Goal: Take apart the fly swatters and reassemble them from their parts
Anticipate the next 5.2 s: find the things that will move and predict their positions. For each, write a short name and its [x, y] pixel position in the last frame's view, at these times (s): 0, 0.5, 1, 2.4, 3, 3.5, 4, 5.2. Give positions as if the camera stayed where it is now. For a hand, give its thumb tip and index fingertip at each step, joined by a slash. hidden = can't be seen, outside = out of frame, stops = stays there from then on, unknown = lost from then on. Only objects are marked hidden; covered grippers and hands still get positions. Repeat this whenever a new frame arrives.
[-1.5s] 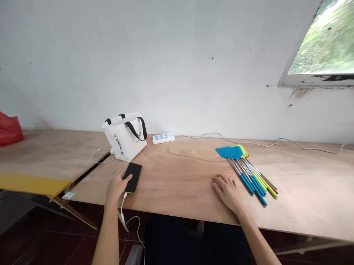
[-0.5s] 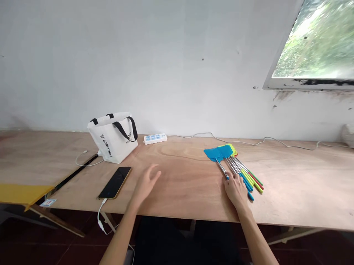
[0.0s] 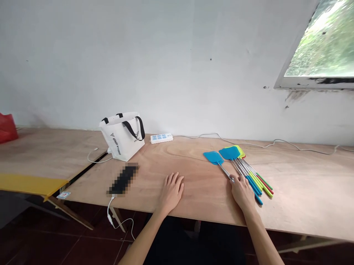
pair of blue swatter heads: [213, 157] [206, 158] [193, 167] [168, 163] [155, 162] [153, 156] [152, 145] [186, 160]
pair of metal rods: [225, 172] [220, 173] [213, 179] [186, 182] [177, 180] [170, 179] [160, 179] [172, 195]
pair of blue handle grips: [237, 186] [233, 185] [230, 190] [202, 205] [193, 193] [184, 197] [204, 183] [211, 168]
left hand: [182, 183]/[184, 178] [183, 183]/[184, 178] [183, 184]/[184, 178] [187, 176]/[192, 183] [174, 170]/[177, 173] [171, 169]/[173, 178] [163, 162]/[163, 169] unknown
right hand: [233, 181]/[231, 177] [226, 181]/[227, 177] [222, 185]/[225, 189] [193, 190]/[187, 188] [189, 190]/[188, 198] [182, 196]/[179, 203] [204, 185]/[203, 183] [185, 167]/[196, 153]

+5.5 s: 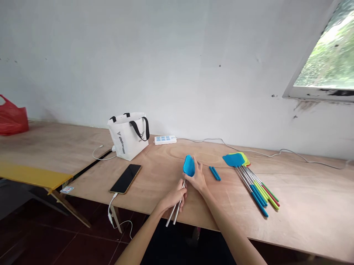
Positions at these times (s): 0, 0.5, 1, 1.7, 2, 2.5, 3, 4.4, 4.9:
pair of blue swatter heads: [189, 166] [185, 164] [183, 156] [177, 161] stops
pair of metal rods: [177, 203] [174, 202] [164, 199] [165, 199] [177, 192] [197, 178] [195, 168] stops
pair of blue swatter heads: [233, 160] [233, 160] [233, 160] [233, 160] [233, 160] [233, 160] [233, 160] [205, 156] [184, 173]
pair of metal rods: [244, 178] [244, 178] [244, 178] [244, 178] [244, 178] [244, 178] [244, 178] [219, 186] [203, 198]
pair of blue handle grips: [261, 204] [261, 204] [261, 204] [261, 204] [261, 204] [261, 204] [261, 204] [236, 229] hidden
left hand: [191, 188]/[187, 188] [185, 178]/[183, 184] [177, 180]/[175, 187] [177, 178]/[176, 186] [187, 176]/[188, 181] [198, 161]/[197, 156] [182, 168]/[189, 164] [189, 162]/[193, 161] [187, 175]/[183, 169]
right hand: [185, 173]/[194, 157] [179, 171]/[185, 157] [181, 163]/[189, 152] [188, 168]/[187, 162] [195, 168]/[191, 165] [202, 171]/[201, 164] [190, 184]/[188, 177] [215, 192]/[209, 186] [200, 195]/[193, 194]

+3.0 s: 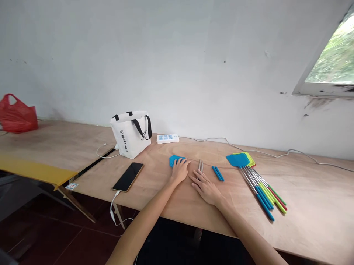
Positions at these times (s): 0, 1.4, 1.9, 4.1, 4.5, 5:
pair of blue swatter heads: [238, 160] [208, 156] [186, 172] [175, 163] [180, 164] [181, 165]
pair of metal rods: [249, 179] [222, 187] [205, 199] [272, 197] [257, 188] [244, 191]
pair of blue handle grips: [265, 206] [240, 232] hidden [271, 228] [267, 227] [258, 226]
left hand: [185, 167]/[191, 163] [192, 161]/[195, 160] [189, 174]/[185, 168] [174, 161]/[175, 155] [183, 165]/[183, 159] [182, 165]/[182, 159]
right hand: [193, 184]/[190, 176] [218, 192]/[212, 186] [202, 195]/[195, 194] [270, 184]/[260, 183] [254, 182]/[244, 182] [239, 183]/[231, 183]

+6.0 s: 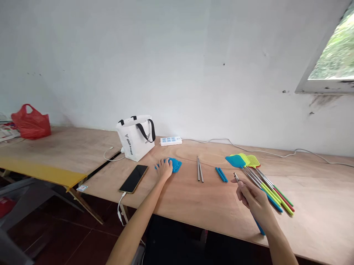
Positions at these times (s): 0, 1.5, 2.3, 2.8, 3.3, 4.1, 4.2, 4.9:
pair of metal rods: [243, 191] [238, 191] [257, 195] [252, 190] [320, 216] [217, 192] [206, 182] [194, 165]
pair of blue handle grips: [259, 225] hidden [230, 212] [229, 210] [219, 181] stops
left hand: [170, 161]/[169, 159] [177, 167]/[175, 162] [210, 192]/[212, 186] [229, 214]/[230, 223] [224, 181]/[218, 177] [204, 183]/[206, 186] [198, 175]/[200, 175] [206, 179]/[203, 167]
right hand: [238, 183]/[232, 182] [233, 183]/[237, 198] [264, 189]/[256, 189] [258, 178]/[251, 184] outside [212, 173]/[208, 176] [205, 163]/[199, 165] [214, 179]/[215, 169]

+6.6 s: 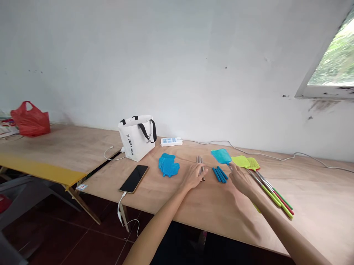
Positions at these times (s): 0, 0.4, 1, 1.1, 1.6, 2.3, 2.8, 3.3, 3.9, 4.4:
blue and green swatter heads: [222, 156] [190, 160] [179, 159] [179, 160] [175, 159] [169, 159] [173, 162] [171, 165] stops
pair of metal rods: [237, 175] [207, 181] [190, 181] [190, 182] [188, 184] [188, 188] [189, 186] [186, 171] [183, 154] [178, 159]
blue and green handle grips: [257, 207] [238, 207] [203, 207] [204, 207] [201, 211] [206, 220] [206, 219] [199, 195] [193, 171] [186, 174]
left hand: [207, 170]/[207, 167] [189, 158]/[189, 160] [177, 156]/[176, 163] [177, 156]/[176, 163] [172, 156]/[173, 162] [167, 156]/[162, 154] [172, 158]/[165, 151] [201, 171]/[201, 180] [189, 161]/[192, 164] [177, 155]/[181, 160]
right hand: [233, 173]/[227, 167] [203, 179]/[198, 168] [183, 170]/[183, 179] [184, 171]/[183, 179] [182, 174]/[181, 178] [184, 181]/[182, 184] [184, 178]/[182, 185] unknown

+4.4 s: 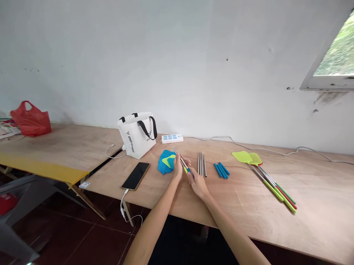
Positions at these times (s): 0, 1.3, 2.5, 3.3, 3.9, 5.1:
pair of blue swatter heads: [164, 167] [164, 167] [173, 166] [169, 167] [169, 169] [188, 180]
blue and green swatter heads: [169, 161] [169, 161] [179, 164] [173, 162] [172, 164] [189, 181]
pair of metal rods: [179, 156] [192, 163] stops
blue and green handle grips: [188, 171] [216, 168] [218, 172] stops
left hand: [178, 151]/[182, 157] [188, 150]/[188, 148] [172, 155]/[172, 155] [168, 154]/[169, 157] [171, 159]/[171, 158] [181, 168]/[182, 169]
right hand: [189, 174]/[185, 169] [215, 170]/[215, 166] [188, 178]/[184, 175] [169, 174]/[167, 167] [170, 174]/[168, 171] [197, 185]/[194, 174]

